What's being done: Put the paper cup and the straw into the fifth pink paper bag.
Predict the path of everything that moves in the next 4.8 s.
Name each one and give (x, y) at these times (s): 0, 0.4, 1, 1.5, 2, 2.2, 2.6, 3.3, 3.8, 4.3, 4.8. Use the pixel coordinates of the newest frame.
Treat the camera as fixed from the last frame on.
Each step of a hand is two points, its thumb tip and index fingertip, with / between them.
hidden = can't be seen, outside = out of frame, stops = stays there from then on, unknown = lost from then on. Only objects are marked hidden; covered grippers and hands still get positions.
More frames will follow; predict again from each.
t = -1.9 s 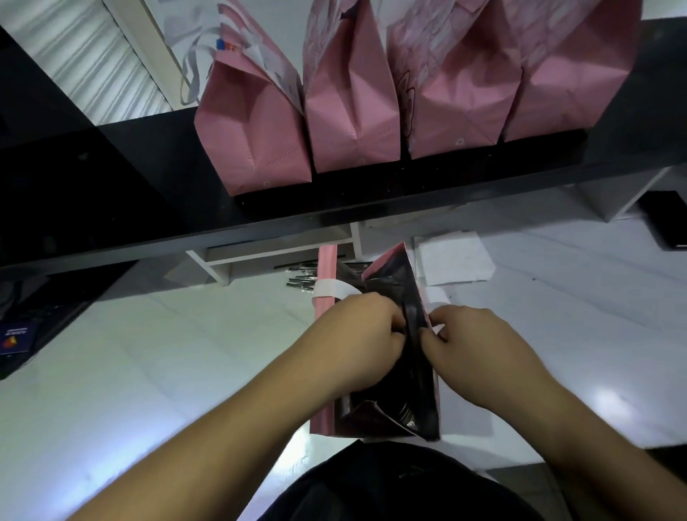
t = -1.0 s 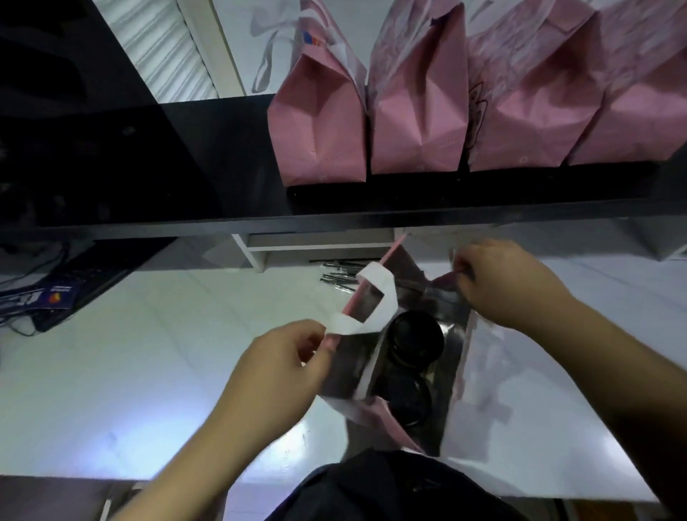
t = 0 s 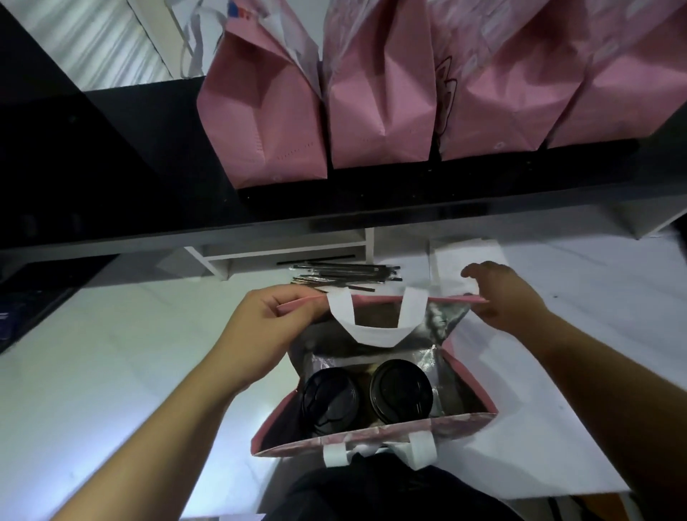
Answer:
pink paper bag with white handles: (374, 376) (373, 363) (379, 355) (377, 352) (376, 356) (375, 362) (375, 366) (362, 375) (372, 401) (376, 399) (382, 402)
white paper napkin: (464, 261) (464, 261) (465, 264) (465, 266) (458, 263) (470, 259) (409, 366) (353, 384) (348, 395) (348, 395) hidden
left hand: (325, 298)/(335, 302) (327, 301)/(335, 311) (332, 292)/(342, 301) (333, 289)/(342, 297) (331, 289)/(338, 294) (326, 292)/(336, 294) (326, 274)/(333, 275) (324, 277)/(331, 288) (307, 319)/(330, 307) (297, 436)/(304, 373) (304, 392)/(318, 362)
right hand: (469, 297)/(466, 276) (470, 267)/(461, 243) (473, 280)/(470, 274) (473, 268)/(493, 242) (472, 258)/(472, 257) (487, 255)/(493, 250) (424, 349)/(413, 333) (390, 383)/(379, 342) (449, 468)/(445, 386) (455, 411)/(432, 378) (453, 376)/(436, 364)

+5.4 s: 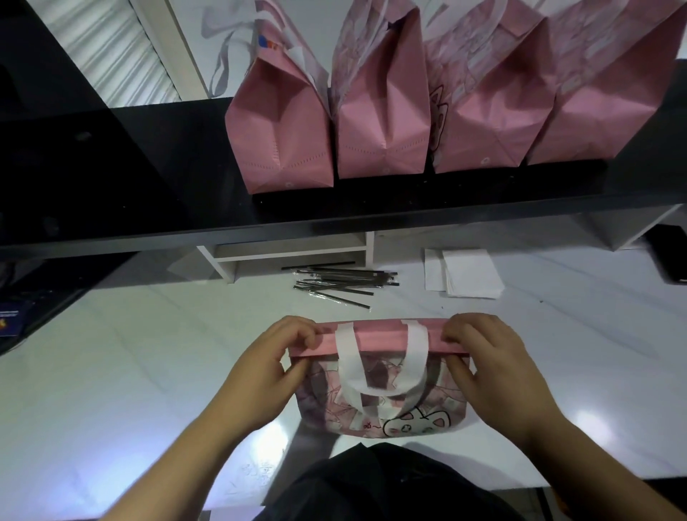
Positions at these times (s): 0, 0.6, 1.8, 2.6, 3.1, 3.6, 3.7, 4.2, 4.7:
pink paper bag with white handles: (381, 377) (385, 382) (387, 384) (510, 356) outside outside outside outside outside
left hand: (306, 355)/(316, 350) (328, 358)/(345, 346) (311, 341)/(329, 333) (429, 322)/(430, 279) outside outside outside outside outside
right hand: (452, 356)/(445, 341) (432, 354)/(427, 346) (448, 357)/(438, 347) (591, 325)/(603, 362) outside outside outside outside outside

